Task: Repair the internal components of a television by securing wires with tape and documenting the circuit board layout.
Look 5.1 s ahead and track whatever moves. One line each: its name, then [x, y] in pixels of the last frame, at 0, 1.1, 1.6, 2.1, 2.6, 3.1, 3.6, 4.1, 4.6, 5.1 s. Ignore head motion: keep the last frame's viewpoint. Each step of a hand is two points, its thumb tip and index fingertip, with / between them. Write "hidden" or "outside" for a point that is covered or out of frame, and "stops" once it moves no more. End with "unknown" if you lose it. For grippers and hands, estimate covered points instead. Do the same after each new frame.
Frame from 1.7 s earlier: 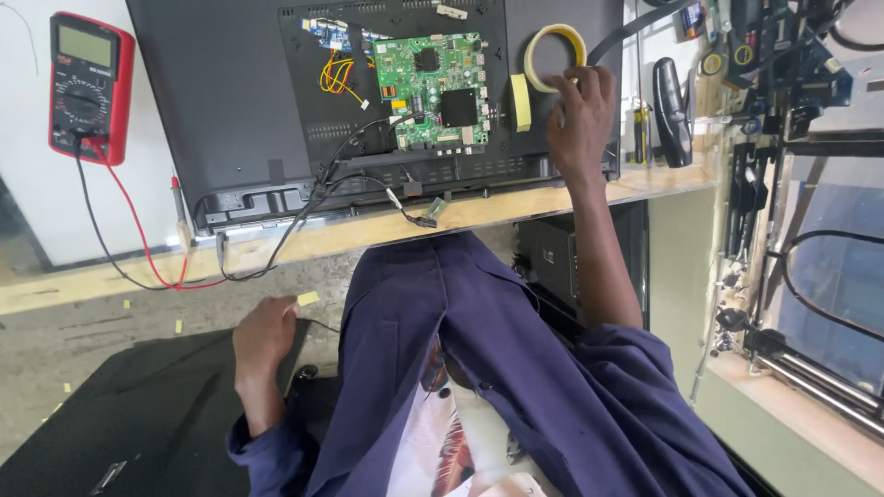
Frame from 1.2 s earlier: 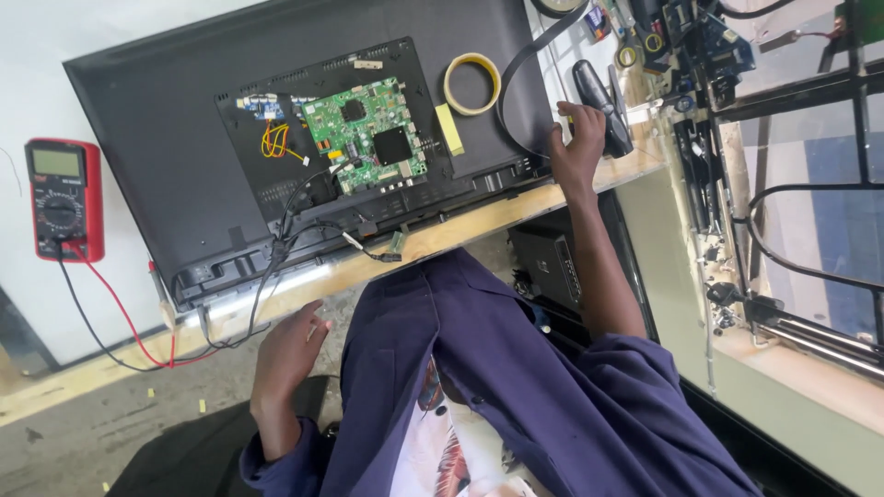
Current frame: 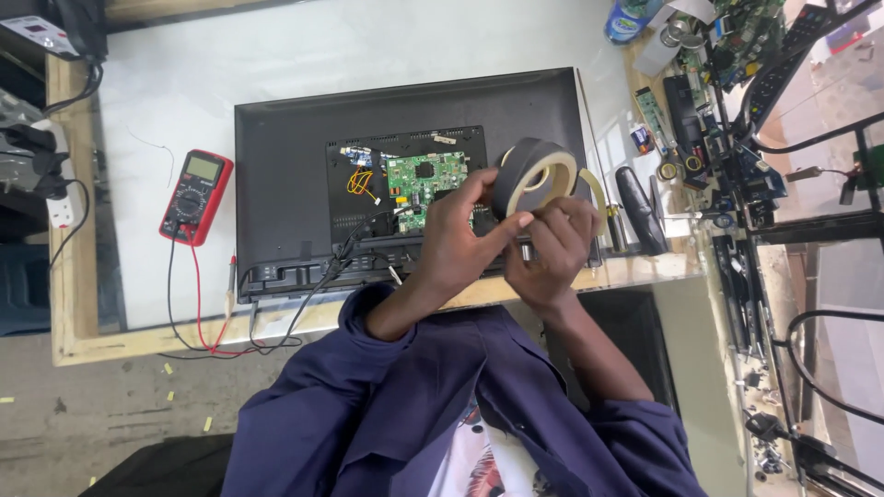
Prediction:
black tape roll with yellow backing: [535, 179] [402, 428] outside outside outside [365, 493] [342, 483] outside outside [330, 475]
left hand: [529, 219]/[511, 173] [366, 427]/[377, 383] outside/[322, 495] outside outside/[308, 489] outside/[328, 465] outside/[316, 456] outside/[341, 481] outside/[315, 490] [272, 493]/[299, 443]
right hand: [526, 210]/[517, 234] [526, 347]/[533, 360] [491, 441]/[501, 461] [393, 496]/[407, 436] [393, 469]/[416, 467] [408, 461]/[413, 443] [458, 448]/[458, 430] [507, 483]/outside [494, 468]/[514, 490] [421, 443]/[412, 442]

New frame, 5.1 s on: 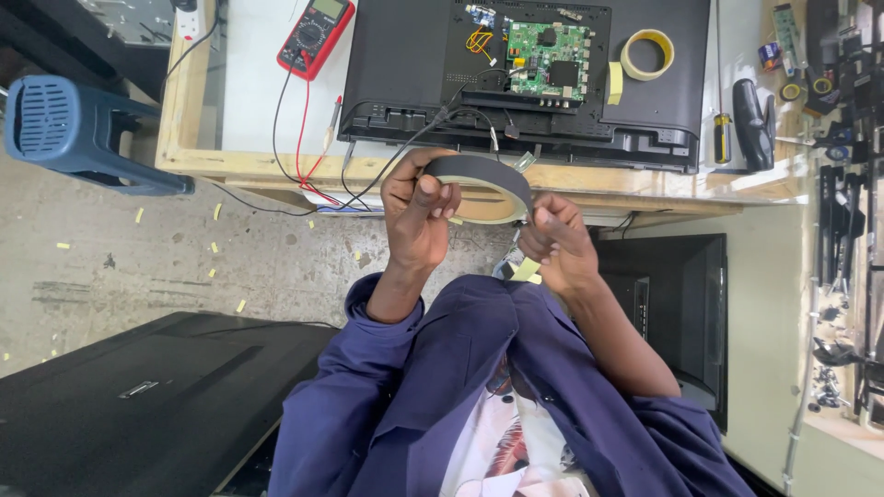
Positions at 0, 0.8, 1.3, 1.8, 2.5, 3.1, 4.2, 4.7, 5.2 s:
black tape roll with yellow backing: [477, 189] [526, 177] [526, 182] [501, 196] [507, 207] [491, 220] [484, 235] [476, 225] [466, 231]
left hand: [429, 180]/[451, 156] [490, 204]/[488, 178] [510, 225]/[503, 195] [492, 223]/[464, 149] [509, 214]/[511, 193] [497, 227]/[494, 199] [506, 240]/[507, 219] [475, 232]/[472, 208] [484, 240]/[477, 216]
right hand: [541, 216]/[530, 217] [566, 203]/[567, 229] [566, 206]/[569, 236] [556, 214]/[533, 211] [535, 204]/[538, 214] [525, 210]/[532, 224] [506, 227]/[497, 220] [522, 228]/[511, 221] [501, 227]/[490, 219]

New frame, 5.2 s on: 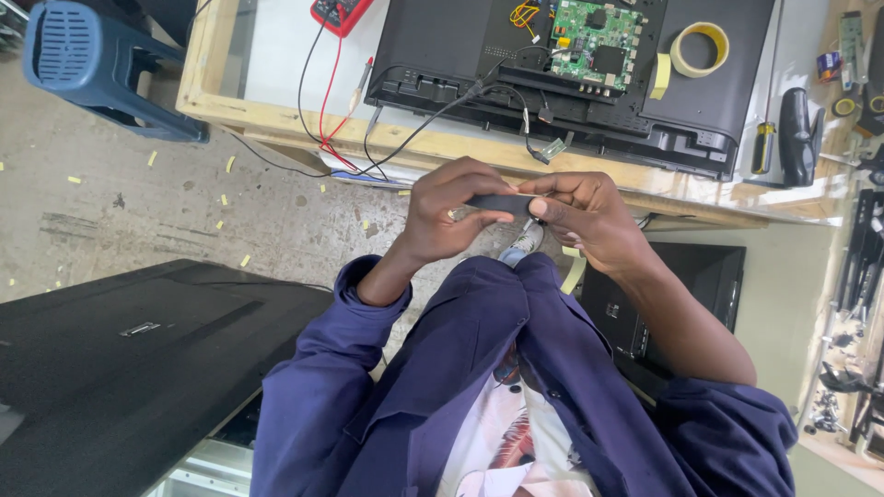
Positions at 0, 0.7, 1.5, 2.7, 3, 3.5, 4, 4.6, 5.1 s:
black tape roll with yellow backing: [497, 206] [510, 203] [559, 161] [694, 73] [712, 52] [729, 33] outside outside outside
left hand: [517, 217]/[513, 191] [523, 207]/[526, 185] [577, 165]/[586, 146] [719, 62]/[721, 49] [735, 34]/[746, 20] outside outside outside outside
right hand: [533, 206]/[521, 197] [529, 205]/[521, 197] [571, 164]/[560, 161] [722, 98]/[695, 93] [738, 79]/[707, 78] [745, 72]/[740, 43] [784, 22]/[786, 7] [794, 5]/[764, 1] [767, 28]/[739, 18]

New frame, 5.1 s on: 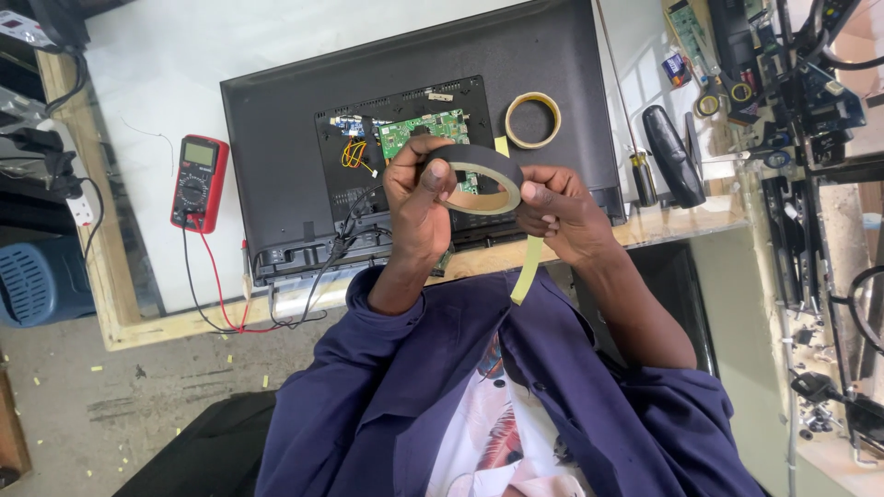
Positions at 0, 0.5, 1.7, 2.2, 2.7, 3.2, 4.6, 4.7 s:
black tape roll with yellow backing: [474, 179] [477, 201] [484, 207] [469, 203] [490, 209] [482, 215] [497, 196] [499, 194]
left hand: [443, 163]/[449, 147] [504, 211]/[506, 193] [505, 215]/[505, 196] [483, 207]/[479, 184] [510, 216]/[512, 200] [490, 223]/[488, 201] [511, 224]/[502, 232] [502, 219]/[503, 234]
right hand: [522, 188]/[496, 181] [500, 204]/[490, 191] [506, 208]/[497, 198] [515, 211]/[499, 197] [506, 211]/[496, 202] [522, 219]/[511, 205] [511, 218]/[507, 197] [521, 214]/[522, 174]

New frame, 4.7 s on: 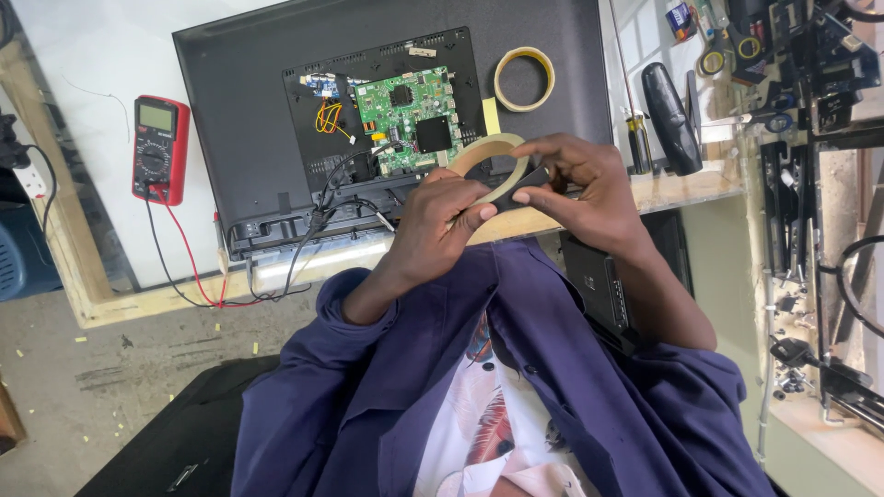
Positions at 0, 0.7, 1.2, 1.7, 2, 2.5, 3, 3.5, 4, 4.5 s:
black tape roll with yellow backing: [488, 170] [458, 171] [459, 177] [462, 179] [461, 179] [464, 181] stops
left hand: [491, 198]/[492, 213] [474, 199]/[478, 194] [479, 202]/[496, 196] [477, 205]/[492, 208] [477, 204]/[489, 209] [481, 201]/[489, 206] [476, 203]/[485, 215] [472, 200]/[485, 215] [472, 204]/[489, 211] [467, 199]/[484, 212]
right hand: [512, 192]/[514, 147] [527, 212]/[526, 214] [496, 217]/[501, 217] [496, 213]/[496, 213] [496, 213]/[498, 209] [489, 207]/[494, 211] [486, 208]/[494, 214] [488, 207]/[493, 205] [500, 199]/[504, 210] [492, 222]/[493, 227]

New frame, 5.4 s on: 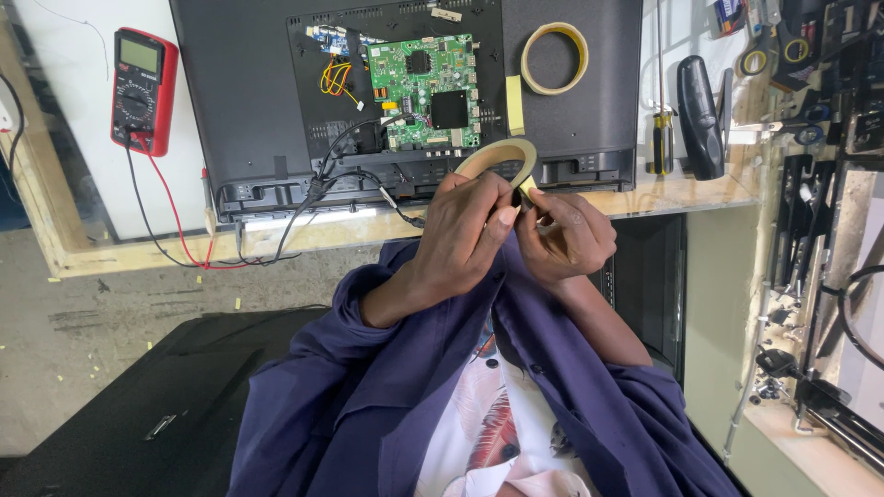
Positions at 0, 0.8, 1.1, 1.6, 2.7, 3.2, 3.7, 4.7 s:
black tape roll with yellow backing: [495, 173] [495, 165] [496, 166] [494, 165] [499, 170] [499, 174] [497, 178] [506, 188]
left hand: [509, 205]/[514, 213] [513, 199]/[514, 171] [524, 213]/[522, 180] [527, 212]/[515, 189] [525, 228]/[524, 203] [516, 237]/[520, 212] [515, 244]/[516, 219] [501, 256]/[510, 230]
right hand: [532, 193]/[532, 188] [564, 179]/[562, 180] [567, 176]/[558, 176] [571, 174]/[567, 177] [568, 168]/[561, 174] [565, 177]/[559, 182] [557, 189]/[557, 188] [544, 200]/[520, 118]

